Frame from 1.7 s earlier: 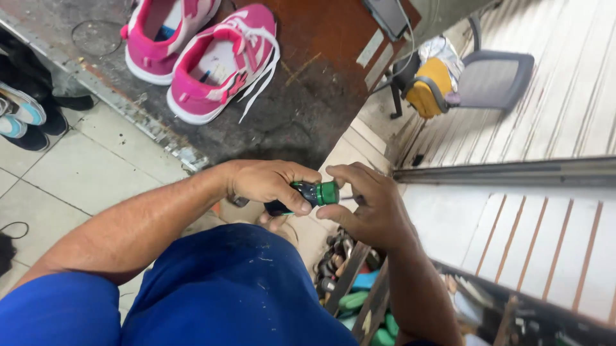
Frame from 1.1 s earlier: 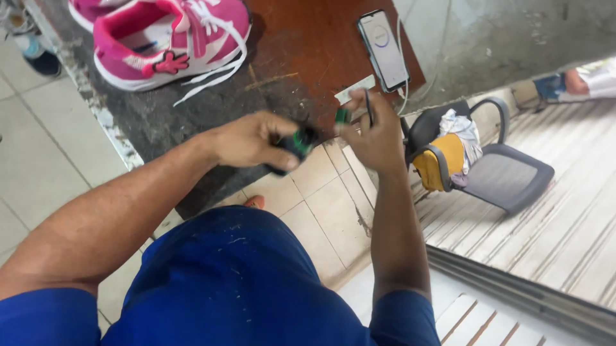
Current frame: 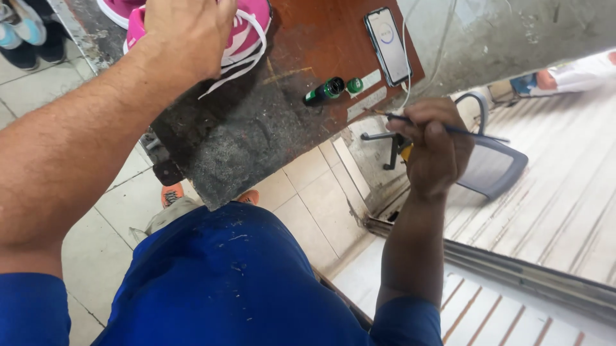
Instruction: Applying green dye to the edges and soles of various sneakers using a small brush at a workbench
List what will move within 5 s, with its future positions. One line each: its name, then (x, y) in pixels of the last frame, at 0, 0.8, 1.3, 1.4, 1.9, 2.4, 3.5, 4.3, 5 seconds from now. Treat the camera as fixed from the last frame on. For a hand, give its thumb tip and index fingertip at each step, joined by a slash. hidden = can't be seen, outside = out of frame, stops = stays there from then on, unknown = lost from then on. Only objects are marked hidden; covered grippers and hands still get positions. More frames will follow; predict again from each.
thin blue paintbrush: (433, 126) (394, 83) (369, 75) (366, 76) (372, 81) (350, 78) (400, 85) (339, 155) (248, 127)
pink and white sneaker: (207, 37) (151, 153) (142, 152) (143, 152) (136, 153) (131, 155) (99, 132) (110, 159) (115, 157)
left hand: (200, 41)/(218, 19) (152, 192)/(151, 134) (167, 198)/(168, 138) (169, 197)/(170, 136) (179, 177)/(149, 153) (183, 185)/(164, 111) (128, 173)/(102, 103) (159, 177)/(141, 119) (150, 180)/(142, 120)
right hand: (433, 121)/(414, 120) (391, 80)/(374, 78) (355, 75)/(342, 65) (349, 76)/(338, 65) (360, 84)/(350, 84) (339, 80)/(340, 82) (418, 90)/(420, 86) (329, 157)/(336, 157) (233, 125)/(241, 128)

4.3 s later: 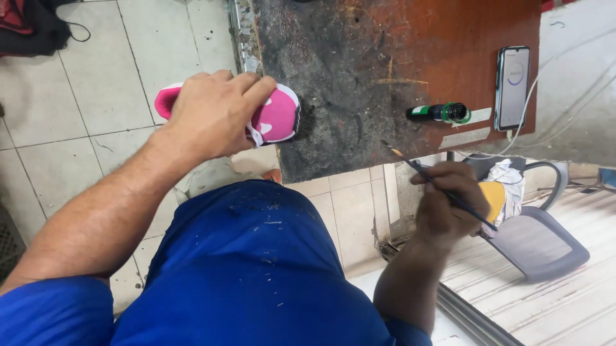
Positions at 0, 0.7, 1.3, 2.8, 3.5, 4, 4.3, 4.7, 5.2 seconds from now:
thin blue paintbrush: (439, 185) (368, 127) (352, 135) (344, 131) (343, 136) stops
pink and white sneaker: (231, 108) (232, 107) (215, 101) stops
left hand: (258, 139)/(268, 81) (247, 138)/(265, 82) (225, 124)/(254, 79) (234, 106)/(251, 77) (235, 104)/(250, 77) (235, 111)/(248, 79) (232, 112)/(244, 81) (229, 112)/(243, 83) (231, 117)/(241, 84)
right hand: (426, 184)/(436, 186) (354, 119)/(361, 125) (316, 122)/(324, 124) (303, 114)/(311, 117) (302, 123)/(312, 128) (301, 124)/(313, 134) stops

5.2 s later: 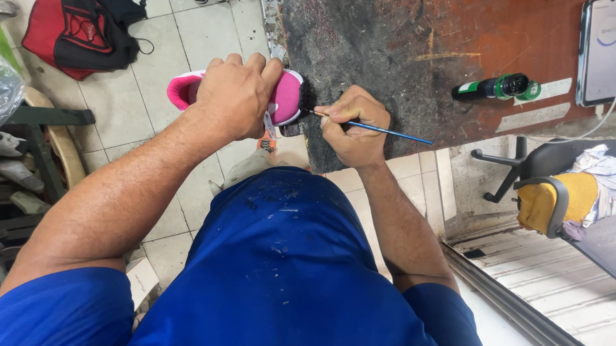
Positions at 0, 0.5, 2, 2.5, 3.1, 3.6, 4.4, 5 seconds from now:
thin blue paintbrush: (371, 127) (370, 126) (367, 129) (367, 127) (370, 119) (355, 121) (358, 117) (360, 122)
left hand: (259, 110)/(267, 76) (257, 109)/(266, 76) (257, 115)/(267, 78) (258, 115)/(267, 77) (263, 111)/(270, 69) (267, 121)/(270, 71) (265, 116)/(268, 72) (267, 128)/(268, 73)
right hand: (326, 114)/(335, 122) (325, 111)/(336, 119) (324, 111)/(334, 123) (324, 111)/(335, 122) (327, 105)/(338, 114) (310, 101)/(319, 113) (312, 98)/(325, 109) (314, 111)/(325, 120)

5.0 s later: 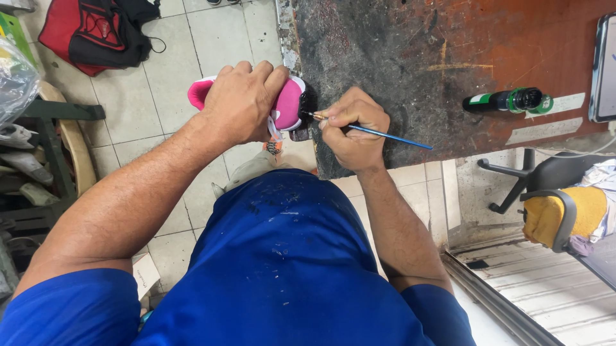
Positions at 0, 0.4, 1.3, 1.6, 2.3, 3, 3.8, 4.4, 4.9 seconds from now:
left hand: (275, 131)/(278, 77) (274, 124)/(278, 79) (270, 122)/(278, 79) (273, 130)/(277, 80) (272, 125)/(278, 78) (274, 122)/(277, 80) (272, 118)/(277, 80) (272, 128)/(277, 78) (270, 137)/(279, 77)
right hand: (322, 117)/(333, 126) (324, 118)/(333, 126) (323, 120)/(331, 129) (325, 114)/(335, 125) (323, 106)/(338, 115) (323, 104)/(336, 113) (323, 106)/(340, 114) (324, 112)/(337, 122) (331, 111)/(343, 120)

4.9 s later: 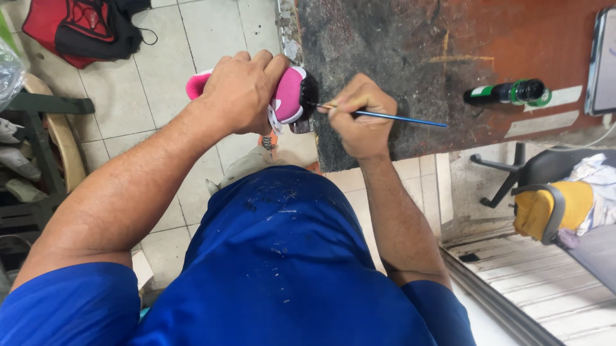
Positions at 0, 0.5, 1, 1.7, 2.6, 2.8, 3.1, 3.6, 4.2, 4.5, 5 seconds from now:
thin blue paintbrush: (377, 114) (361, 88) (349, 82) (347, 74) (351, 81) (350, 82) (350, 77) (347, 80) stops
pink and white sneaker: (252, 92) (267, 114) (266, 111) (265, 112) (257, 113) (256, 113) (254, 112) (253, 112) (261, 113) (263, 112) (254, 111)
left hand: (270, 129)/(279, 68) (280, 146)/(277, 87) (276, 142)/(279, 84) (277, 142)/(275, 90) (273, 143)/(271, 89) stops
right hand: (334, 102)/(347, 111) (310, 90)/(326, 91) (301, 92)/(310, 92) (303, 82)/(311, 83) (301, 95)/(313, 94) (300, 98)/(314, 96) (300, 91)/(311, 90) (302, 89)/(310, 95) (305, 88)/(309, 96) (301, 90)/(307, 97) (300, 90)/(307, 95)

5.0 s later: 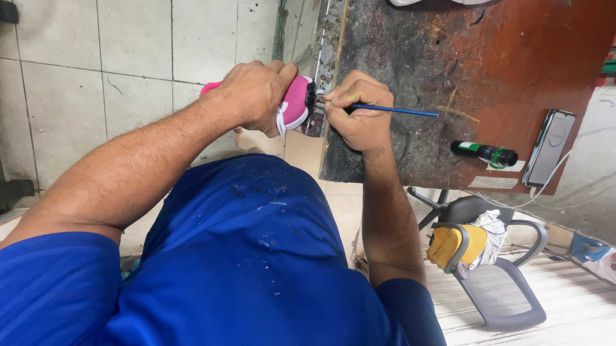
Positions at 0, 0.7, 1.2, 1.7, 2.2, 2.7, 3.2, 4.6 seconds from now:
thin blue paintbrush: (376, 107) (376, 103) (376, 102) (376, 105) (378, 104) (375, 111) (374, 107) (398, 299)
left hand: (273, 141)/(285, 85) (275, 133)/(287, 78) (275, 129)/(289, 77) (274, 127)/(287, 77) (272, 128)/(286, 79) (271, 132)/(285, 81) (273, 136)/(285, 81) unknown
right hand: (329, 97)/(336, 105) (334, 90)/(339, 99) (336, 90)/(340, 98) (330, 93)/(337, 101) (327, 98)/(336, 105) (330, 105)/(334, 114) (332, 97)/(337, 104) (387, 277)/(397, 288)

